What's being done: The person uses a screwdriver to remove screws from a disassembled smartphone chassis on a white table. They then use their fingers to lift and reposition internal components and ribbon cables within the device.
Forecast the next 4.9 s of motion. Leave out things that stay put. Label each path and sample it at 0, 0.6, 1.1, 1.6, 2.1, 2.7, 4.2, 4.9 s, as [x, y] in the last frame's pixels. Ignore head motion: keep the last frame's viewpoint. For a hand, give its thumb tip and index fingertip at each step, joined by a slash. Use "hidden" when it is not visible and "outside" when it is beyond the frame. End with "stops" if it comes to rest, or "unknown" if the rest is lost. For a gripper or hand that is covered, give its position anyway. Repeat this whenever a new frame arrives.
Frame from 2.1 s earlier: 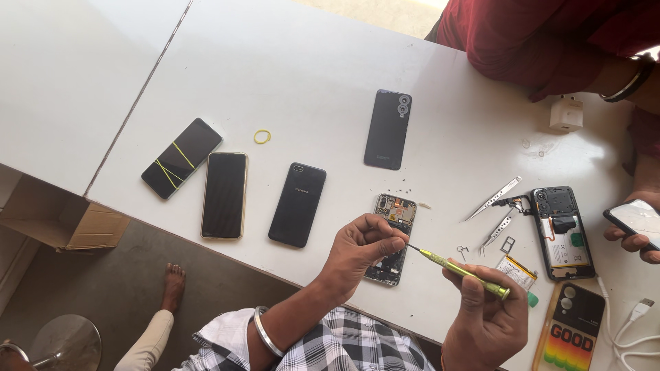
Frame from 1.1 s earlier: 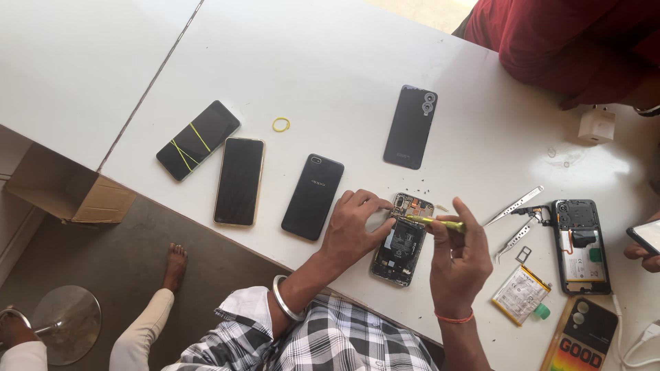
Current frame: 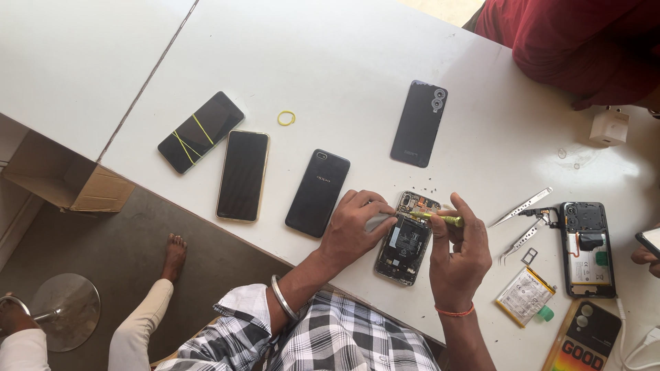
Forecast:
yellow-green precision screwdriver: [434, 217] [451, 229] [462, 238] [466, 251] [465, 252] [463, 255] [467, 232] [451, 227]
left hand: [394, 222]/[391, 211] [387, 209]/[395, 207] [399, 204]/[401, 204] [405, 219]/[410, 215] [403, 216]/[412, 215] [405, 219]/[413, 218] [391, 235]/[391, 216] [398, 247]/[393, 210]
right hand: [434, 217]/[454, 198] [456, 229]/[472, 213] [479, 245]/[482, 235] [483, 260]/[487, 254] [480, 261]/[484, 255] [480, 263]/[482, 258] [473, 232]/[542, 226] [451, 226]/[500, 209]

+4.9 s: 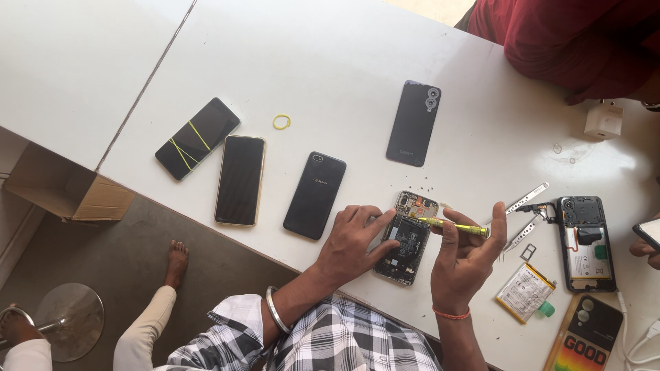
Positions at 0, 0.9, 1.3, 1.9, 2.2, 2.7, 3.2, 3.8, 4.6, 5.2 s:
yellow-green precision screwdriver: [450, 225] [440, 220] [436, 218] [435, 218] [435, 218] [431, 216] [417, 210] hidden hidden hidden
right hand: [449, 225]/[497, 205] [439, 220]/[478, 200] [433, 219]/[471, 196] [433, 217]/[470, 194] [432, 219]/[468, 195] [426, 216]/[455, 192] [412, 207]/[424, 202] [415, 209]/[410, 199] [419, 207]/[417, 202] [418, 210]/[413, 199]

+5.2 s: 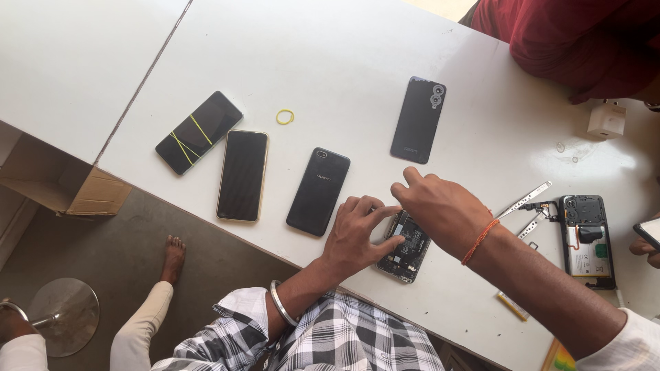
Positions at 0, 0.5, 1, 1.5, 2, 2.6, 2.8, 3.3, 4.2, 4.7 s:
right hand: [421, 208]/[415, 197] [415, 211]/[421, 201] [409, 220]/[428, 207] [415, 217]/[422, 203] [409, 216]/[413, 206] [409, 211]/[415, 205] [410, 212]/[416, 205] [410, 213]/[411, 203] [412, 214]/[412, 204] [417, 213]/[418, 204]

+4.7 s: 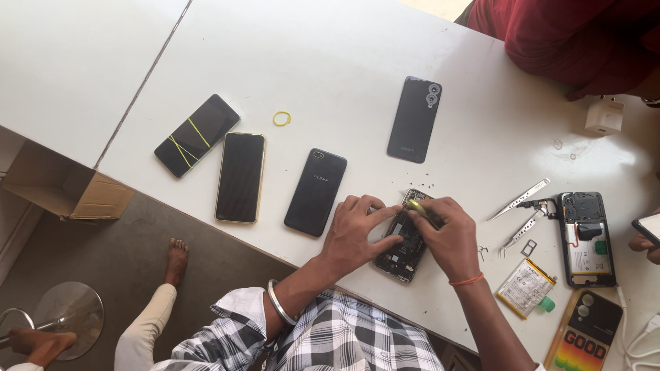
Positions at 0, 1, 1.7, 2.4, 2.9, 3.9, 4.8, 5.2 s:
yellow-green precision screwdriver: [421, 210] [440, 203] [417, 214] [419, 205] [446, 225] [440, 230] [432, 252] [462, 268]
left hand: [399, 241]/[400, 206] [398, 244]/[399, 210] [398, 242]/[401, 208] [399, 242]/[400, 208] [399, 215]/[410, 198] [373, 214]/[381, 202] [395, 241]/[395, 237] [397, 247]/[398, 243]
right hand: [416, 213]/[417, 204] [409, 215]/[425, 210] [409, 213]/[410, 202] [412, 208]/[416, 203] [435, 223]/[435, 222] [429, 226]/[429, 226] [431, 264]/[434, 242] [455, 268]/[457, 254]

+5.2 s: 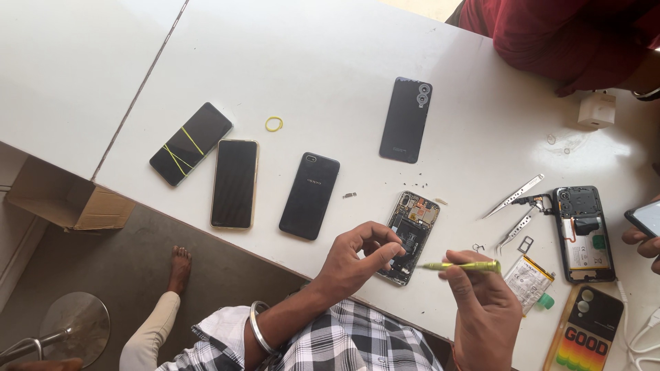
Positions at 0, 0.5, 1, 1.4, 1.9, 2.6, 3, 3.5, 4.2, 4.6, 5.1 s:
yellow-green precision screwdriver: [460, 267] [462, 264] [463, 265] [462, 265] [464, 267] [461, 268] [465, 265] [507, 242] [477, 212] [472, 210] [466, 207]
left hand: [394, 248]/[395, 243] [396, 253]/[400, 246] [397, 254]/[400, 249] [397, 256]/[400, 251] [395, 256]/[398, 250] [396, 259]/[398, 253] [403, 263]/[403, 256] [410, 237]/[408, 225] [424, 246]/[426, 211] stops
right hand: [453, 267]/[455, 253] [459, 262]/[507, 256] [459, 265]/[505, 258] [459, 264]/[506, 256] [458, 266]/[507, 260] [455, 266]/[501, 260] [461, 264]/[505, 249] [508, 240]/[554, 240] [469, 210]/[510, 199] [464, 209]/[503, 196] [448, 203]/[472, 198]

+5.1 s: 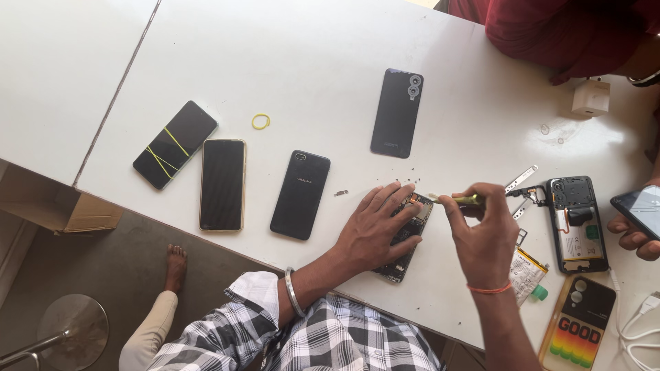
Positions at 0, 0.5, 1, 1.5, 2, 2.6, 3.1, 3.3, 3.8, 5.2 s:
yellow-green precision screwdriver: [460, 200] [443, 196] [439, 198] [435, 199] [441, 198] [445, 198] [448, 198] [437, 201] hidden [454, 239]
left hand: [419, 241]/[418, 206] [421, 241]/[419, 207] [420, 241]/[418, 208] [420, 240]/[419, 208] [421, 240]/[420, 209] [421, 240]/[420, 208] [421, 241]/[421, 209] [420, 241]/[418, 210] [419, 241]/[418, 209] [379, 235]/[372, 207]
right hand: [442, 197]/[466, 191] [443, 192]/[456, 189] [440, 201]/[449, 190] [448, 202]/[450, 192] [443, 203]/[453, 192] [436, 200]/[452, 196] [440, 203]/[457, 198] [436, 204]/[452, 197] [432, 203]/[446, 194] [437, 230]/[436, 223]

